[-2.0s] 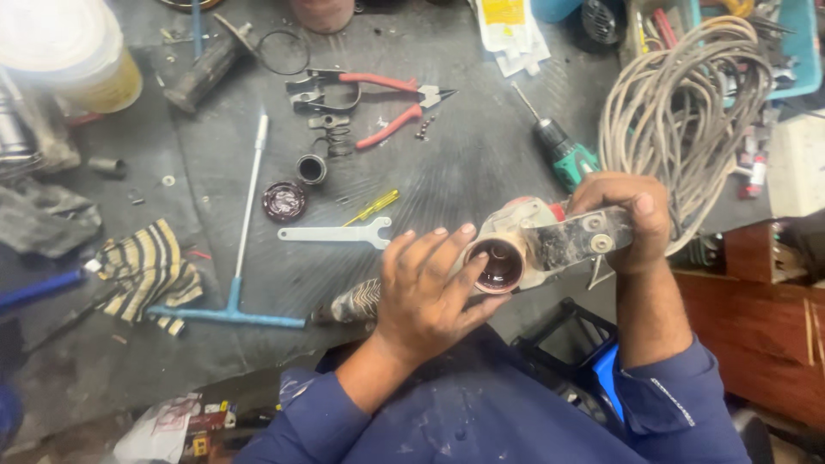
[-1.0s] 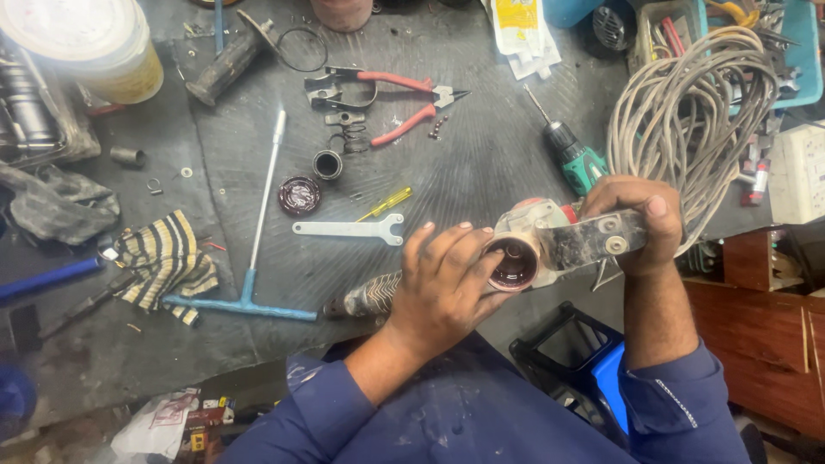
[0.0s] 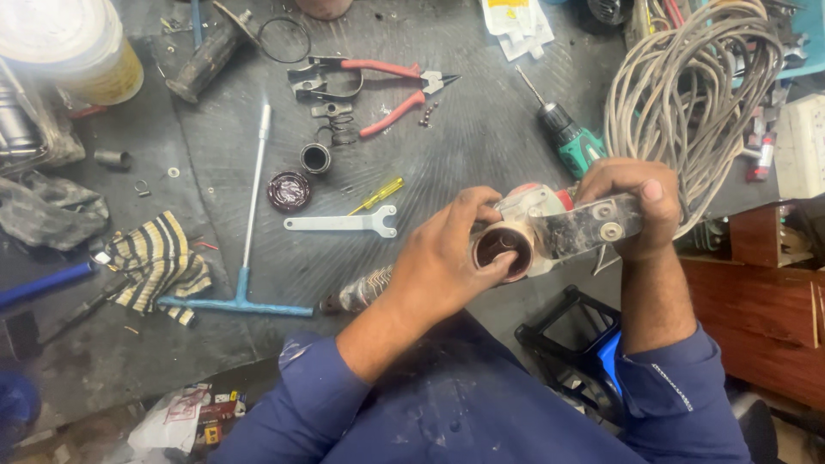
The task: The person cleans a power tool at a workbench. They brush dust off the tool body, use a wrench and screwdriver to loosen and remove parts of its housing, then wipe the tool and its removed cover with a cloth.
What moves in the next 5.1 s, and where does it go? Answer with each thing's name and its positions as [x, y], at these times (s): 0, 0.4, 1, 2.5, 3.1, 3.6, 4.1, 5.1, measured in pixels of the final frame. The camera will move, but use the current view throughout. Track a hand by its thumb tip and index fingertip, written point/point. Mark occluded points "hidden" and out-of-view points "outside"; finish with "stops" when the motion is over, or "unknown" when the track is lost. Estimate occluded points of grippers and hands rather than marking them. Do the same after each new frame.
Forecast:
red and grey rotary hammer: [518, 240] [516, 236] [515, 236] [490, 214] [487, 204] [498, 194] stops
left hand: [508, 257]/[491, 198] [508, 245]/[479, 201] [505, 245]/[484, 203] [413, 285]/[397, 255] [432, 274]/[408, 243] [420, 274]/[410, 235] [342, 313]/[331, 281] [168, 253]/[164, 224]
right hand: [653, 180]/[584, 204] [650, 170]/[582, 199] [650, 170]/[581, 199] [564, 120]/[554, 143] [530, 167]/[539, 117] outside outside [461, 365]/[440, 368]

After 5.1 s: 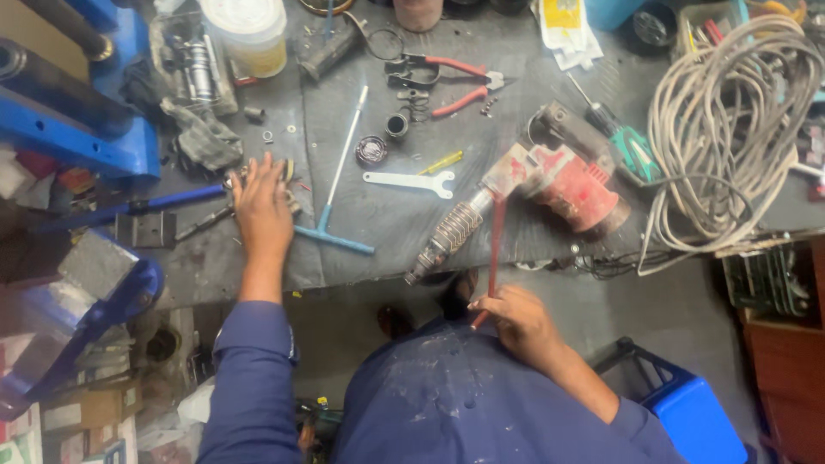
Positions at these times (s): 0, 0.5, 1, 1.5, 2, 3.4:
red T-handle wrench: [494, 264] [430, 265] [396, 235] [428, 281] [433, 281] [424, 287]
yellow and black striped cloth: [264, 187] [229, 175] [248, 182] stops
left hand: [285, 171]/[286, 151] [264, 125]/[255, 151] [417, 304]/[393, 257] [376, 346]/[384, 320] [384, 353]/[394, 325] [390, 332]/[390, 319]
right hand: [500, 314]/[481, 303] [488, 327]/[478, 324] [431, 336]/[410, 324] [474, 239]/[457, 249] [463, 227]/[463, 244] [532, 205]/[558, 144]

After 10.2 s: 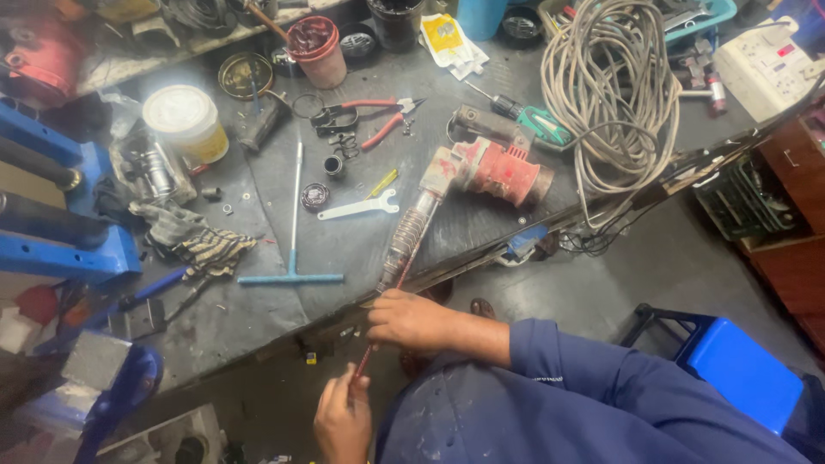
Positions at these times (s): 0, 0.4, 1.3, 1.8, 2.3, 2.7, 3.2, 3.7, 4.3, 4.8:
left hand: [362, 372]/[344, 357] [367, 382]/[339, 362] [346, 361]/[366, 373] [350, 365]/[368, 374] [345, 373]/[356, 364] [352, 377]/[341, 363] [353, 386]/[345, 373] [344, 376]/[356, 385] [348, 364]/[367, 381] [341, 370]/[353, 389]
right hand: [387, 344]/[375, 342] [389, 345]/[375, 342] [383, 346]/[371, 341] [381, 347]/[374, 342] stops

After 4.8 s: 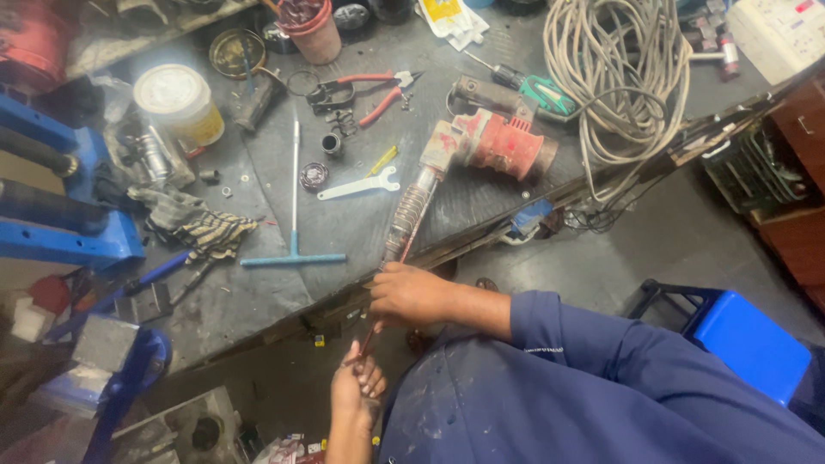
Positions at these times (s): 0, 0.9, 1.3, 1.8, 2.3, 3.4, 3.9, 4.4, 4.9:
left hand: [348, 347]/[361, 366] [348, 347]/[368, 352] [348, 347]/[368, 354] [356, 349]/[366, 351] [365, 352]/[356, 340] [350, 362]/[336, 348] [353, 348]/[340, 342] [358, 355]/[342, 345] [356, 360]/[338, 347]
right hand: [383, 328]/[381, 317] [389, 317]/[380, 316] [392, 314]/[383, 313] [393, 311]/[377, 311] [398, 308]/[380, 310] [393, 300]/[376, 301] stops

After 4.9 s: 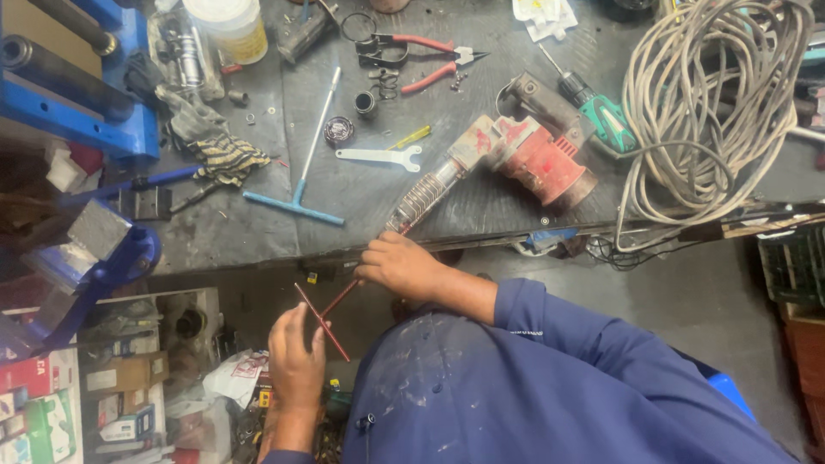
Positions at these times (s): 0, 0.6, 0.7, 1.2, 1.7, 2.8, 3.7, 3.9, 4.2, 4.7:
left hand: [318, 326]/[305, 309] [314, 319]/[308, 312] [311, 309]/[321, 318] [313, 319]/[311, 309] [310, 322]/[310, 316] [310, 314]/[311, 310] [366, 281]/[353, 267] [360, 279]/[353, 277] [355, 281]/[352, 275] [374, 276]/[358, 273]
right hand: [371, 281]/[361, 275] [368, 282]/[361, 273] [367, 285]/[360, 272] [368, 280]/[360, 271] [368, 283]/[366, 275] [368, 276]/[368, 271] [373, 269]/[369, 263] [377, 269]/[375, 265] [381, 268]/[381, 264] [393, 261]/[388, 253]

